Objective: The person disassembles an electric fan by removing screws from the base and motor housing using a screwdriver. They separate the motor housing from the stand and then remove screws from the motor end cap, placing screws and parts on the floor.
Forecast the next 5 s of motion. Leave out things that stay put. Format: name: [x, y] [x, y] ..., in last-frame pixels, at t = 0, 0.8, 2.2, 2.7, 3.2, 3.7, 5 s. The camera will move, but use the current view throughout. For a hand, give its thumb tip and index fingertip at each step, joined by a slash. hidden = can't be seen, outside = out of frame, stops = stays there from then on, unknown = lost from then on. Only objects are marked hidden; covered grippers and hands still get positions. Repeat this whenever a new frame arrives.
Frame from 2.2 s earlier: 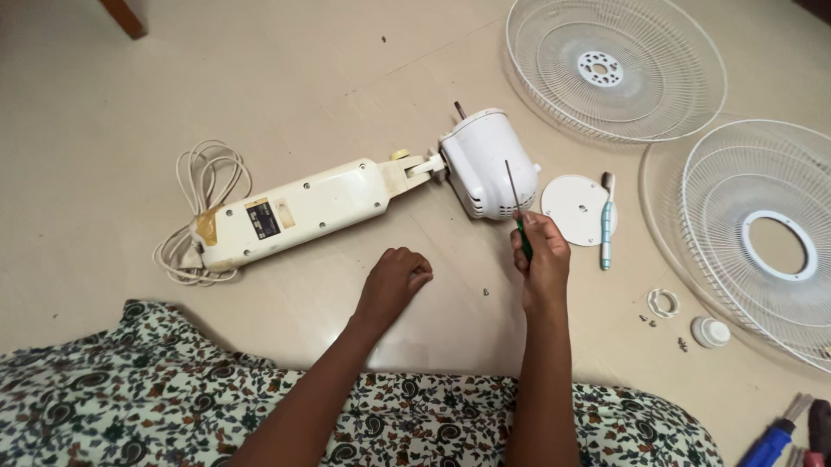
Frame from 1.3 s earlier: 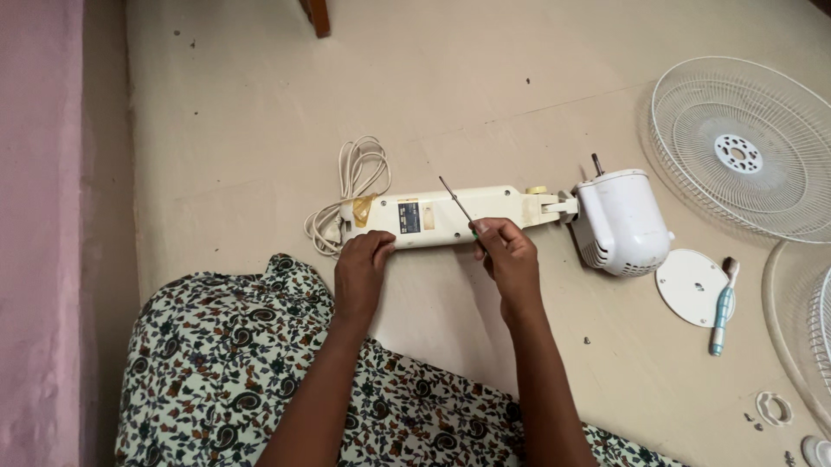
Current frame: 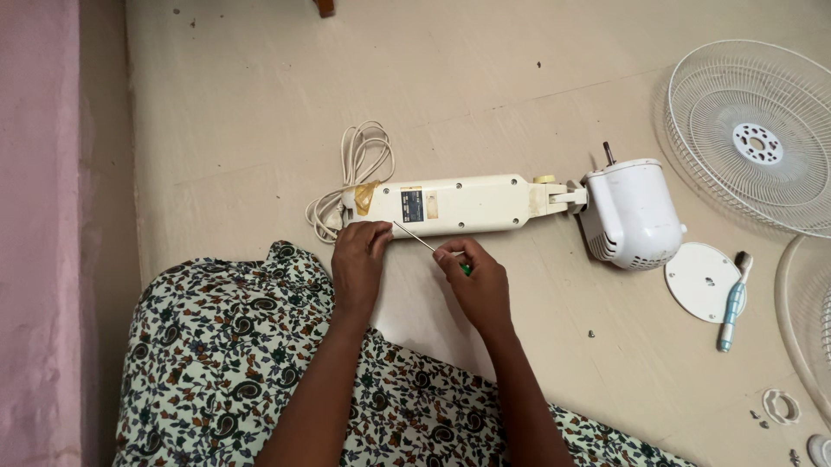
green-handled screwdriver: [435, 250] [422, 255] [393, 237] stops
left hand: [391, 236]/[385, 226] [389, 236]/[384, 226] [383, 241]/[371, 194] stops
right hand: [440, 254]/[442, 255] [420, 260]/[431, 259] [398, 233]/[402, 216] [400, 239]/[401, 221] [410, 230]/[408, 213] [413, 237]/[408, 235] [400, 242]/[407, 241]

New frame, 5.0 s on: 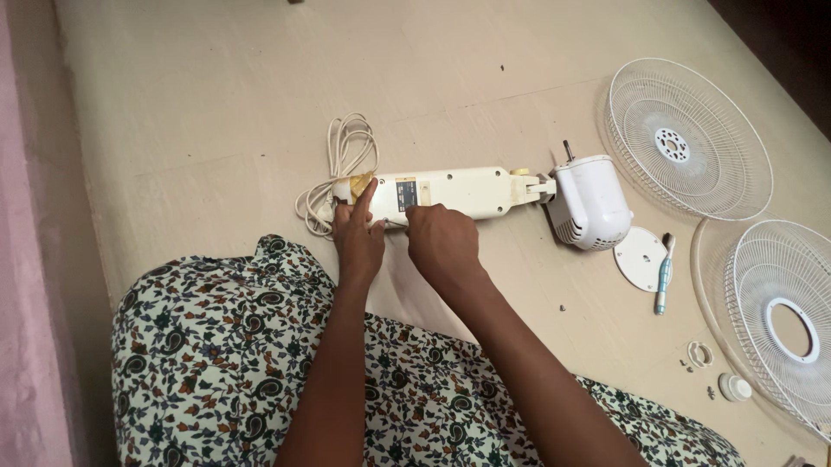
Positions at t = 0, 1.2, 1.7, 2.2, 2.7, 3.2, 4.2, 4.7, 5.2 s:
green-handled screwdriver: [406, 227] [402, 225] [404, 226] [400, 225] [398, 222] [396, 218] stops
right hand: [413, 229]/[418, 228] [413, 229]/[419, 228] [404, 229]/[415, 222] [418, 226]/[419, 226] [411, 212]/[407, 214] [411, 207]/[406, 200] [409, 209]/[408, 201] [414, 215]/[408, 214] [403, 212]/[400, 206]

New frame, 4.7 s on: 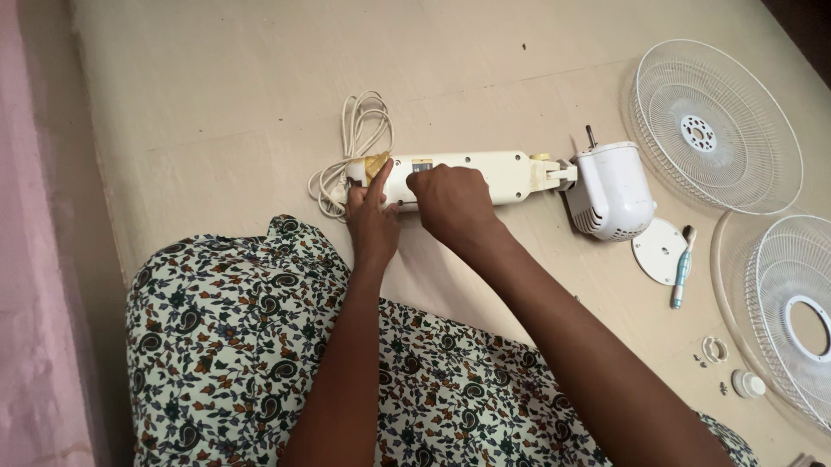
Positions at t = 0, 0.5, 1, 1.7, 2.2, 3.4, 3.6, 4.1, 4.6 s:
left hand: [394, 211]/[389, 162] [391, 212]/[387, 163] [391, 219]/[387, 162] [404, 213]/[388, 188] stops
right hand: [433, 199]/[427, 198] [421, 196]/[419, 189] [423, 199]/[424, 176] [409, 205]/[423, 174] [416, 197]/[431, 191] [423, 191]/[427, 185] [425, 197]/[427, 180] [422, 192]/[431, 176] [420, 196]/[425, 191]

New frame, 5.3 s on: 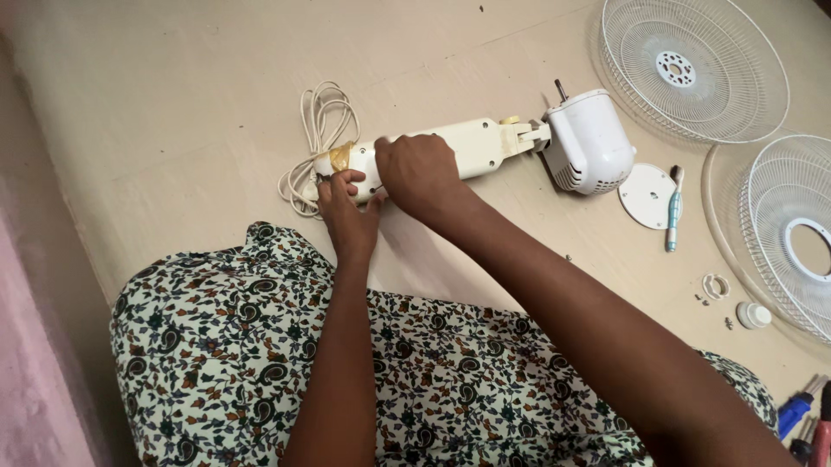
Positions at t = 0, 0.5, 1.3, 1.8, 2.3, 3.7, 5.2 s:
green-handled screwdriver: [382, 187] [383, 189] [400, 190] hidden hidden [393, 196] [392, 202]
left hand: [381, 200]/[360, 180] [380, 201]/[358, 179] [382, 213]/[372, 143] [385, 211]/[375, 143] [379, 211]/[370, 142] stops
right hand: [387, 189]/[397, 162] [389, 192]/[399, 169] [410, 189]/[416, 162] [397, 196]/[405, 179] [396, 191]/[404, 190] [388, 200]/[419, 177] [395, 202]/[404, 197]

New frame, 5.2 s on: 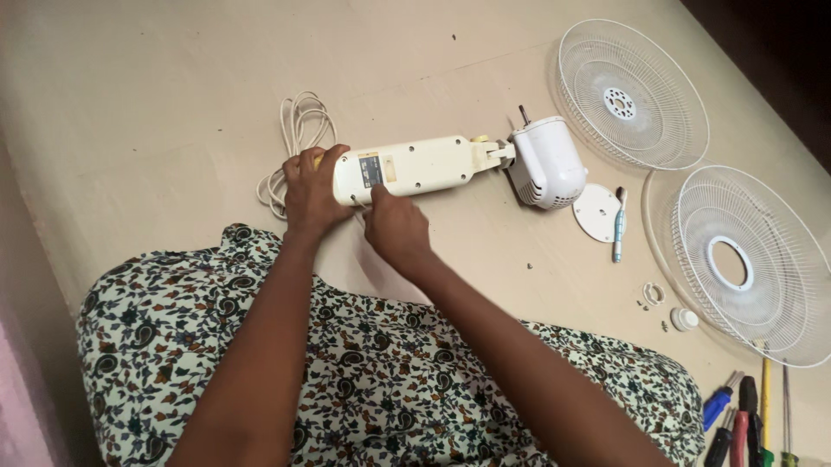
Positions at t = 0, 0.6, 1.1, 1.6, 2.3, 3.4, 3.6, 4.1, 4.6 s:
green-handled screwdriver: [365, 210] [368, 228] [364, 218] [360, 228] [356, 209] [372, 226] [361, 211] [364, 216] [372, 222]
right hand: [369, 210]/[377, 206] [367, 221]/[372, 231] [363, 225]/[375, 224] [366, 221]/[362, 231] [356, 221]/[367, 220] [370, 229]/[382, 233] [357, 223]/[370, 218] [365, 215]/[380, 222] [373, 225]/[387, 233]

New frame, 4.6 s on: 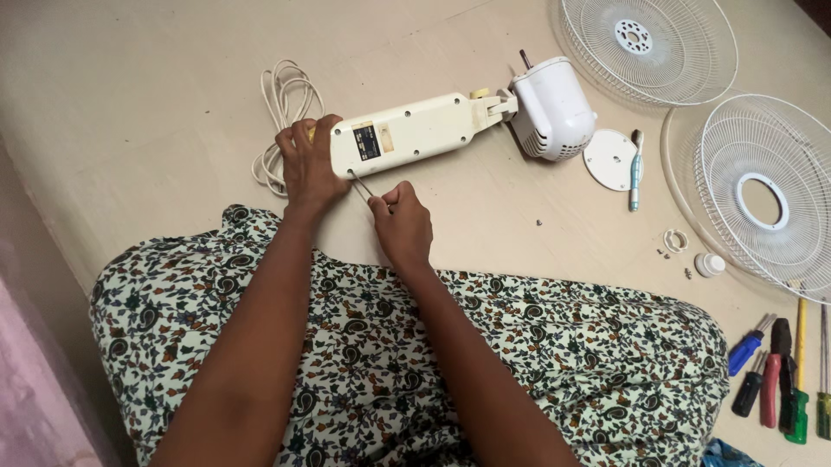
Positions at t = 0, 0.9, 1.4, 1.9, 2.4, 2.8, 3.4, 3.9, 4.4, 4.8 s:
green-handled screwdriver: [373, 196] [364, 193] [359, 191] [382, 212] [603, 209] [632, 197] [593, 96] [606, 131] [617, 150] [615, 138]
cream fan stand with white motor housing: [452, 122] [452, 122] [452, 122] [452, 122] [452, 122] [459, 137] [453, 139] stops
left hand: [344, 177]/[336, 123] [354, 168]/[336, 119] [345, 175]/[337, 120] [347, 177]/[338, 124] [366, 198]/[351, 116] [449, 154]/[429, 120] [461, 161]/[450, 132] [438, 164]/[455, 123] [443, 183]/[450, 138] [449, 182]/[446, 142]
right hand: [373, 199]/[389, 206] [346, 182]/[364, 175] [358, 192]/[372, 206] [382, 207]/[396, 220] [602, 216]/[603, 222] [625, 198]/[622, 221] [560, 101]/[566, 114] [580, 144]/[599, 128] [586, 146]/[609, 143] [586, 145]/[610, 133]

